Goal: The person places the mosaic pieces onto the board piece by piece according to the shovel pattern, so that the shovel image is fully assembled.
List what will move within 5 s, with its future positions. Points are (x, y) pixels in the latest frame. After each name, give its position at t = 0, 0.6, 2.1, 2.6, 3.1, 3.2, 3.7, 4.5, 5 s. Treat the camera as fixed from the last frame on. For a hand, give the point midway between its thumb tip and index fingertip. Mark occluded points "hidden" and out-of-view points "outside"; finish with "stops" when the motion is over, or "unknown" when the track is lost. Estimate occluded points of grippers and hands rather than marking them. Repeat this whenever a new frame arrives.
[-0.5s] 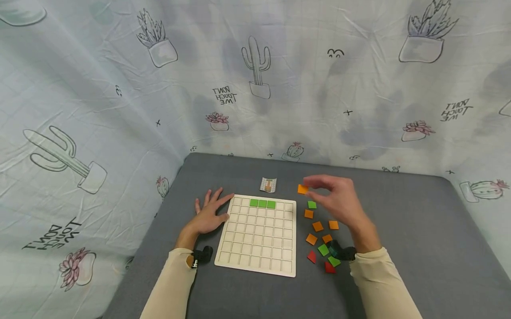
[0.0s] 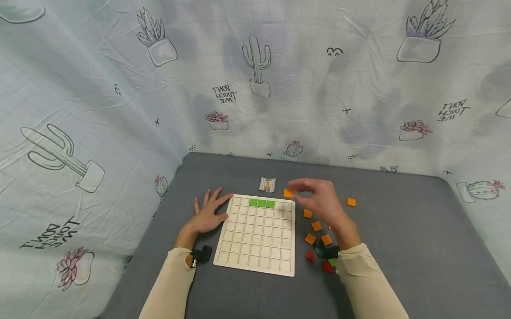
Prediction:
orange square mosaic tile: (288, 193) (272, 202) (260, 211) stops
right hand: (289, 193) (272, 202) (257, 211) (256, 211) (264, 210) (269, 211) (299, 215) (332, 215) (332, 220)

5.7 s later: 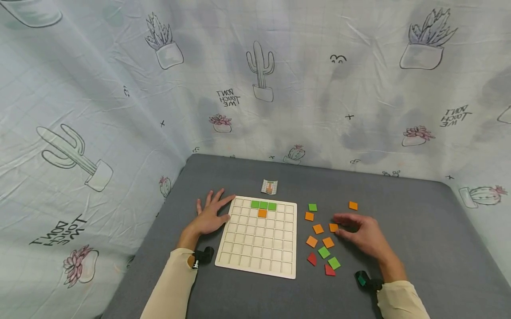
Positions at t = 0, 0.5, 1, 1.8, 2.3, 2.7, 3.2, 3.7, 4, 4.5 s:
orange square mosaic tile: (334, 228) (334, 228) (337, 227) (340, 215) (327, 205) (313, 201) (299, 202) (284, 206) (279, 209) (270, 215)
right hand: (334, 227) (334, 229) (338, 227) (342, 215) (330, 206) (315, 201) (300, 203) (285, 206) (278, 209) (270, 215)

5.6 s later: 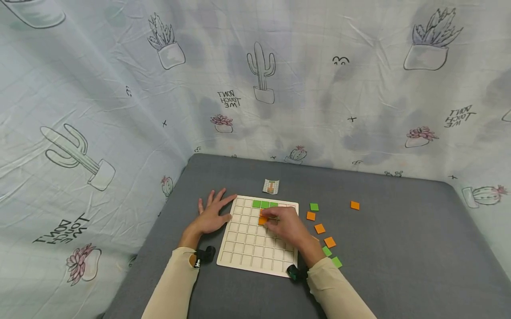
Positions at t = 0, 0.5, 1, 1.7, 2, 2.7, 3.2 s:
right hand: (260, 221) (259, 221) (259, 220) (271, 218) (283, 219) (305, 226) (318, 232)

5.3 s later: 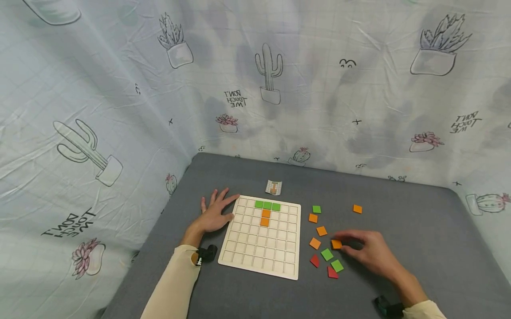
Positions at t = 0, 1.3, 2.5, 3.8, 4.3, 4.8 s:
orange square mosaic tile: (336, 244) (314, 230) (282, 218) (264, 230) stops
right hand: (337, 245) (315, 232) (283, 219) (264, 230) stops

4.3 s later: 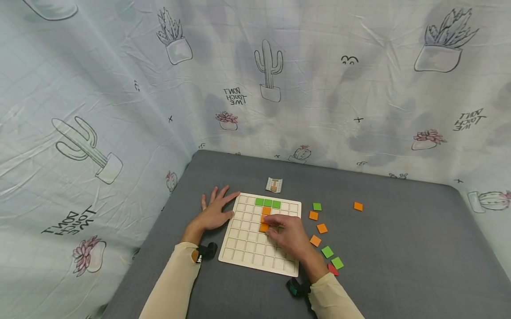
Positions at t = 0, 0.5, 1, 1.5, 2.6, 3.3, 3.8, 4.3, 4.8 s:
right hand: (262, 228) (260, 229) (260, 230) (261, 229) (312, 225) (358, 212) (367, 200) (362, 204) (360, 207)

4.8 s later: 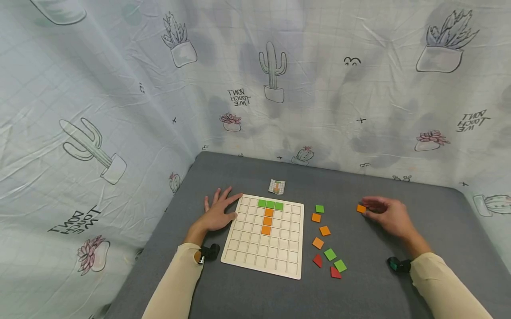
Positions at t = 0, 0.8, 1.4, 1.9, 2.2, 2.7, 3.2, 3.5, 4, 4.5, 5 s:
orange square mosaic tile: (361, 208) (356, 210) (338, 222) (316, 223) (300, 226) (281, 232) (270, 235) (267, 238) stops
right hand: (363, 209) (360, 210) (339, 223) (317, 224) (301, 227) (281, 233) (270, 236) (266, 238) (263, 240) stops

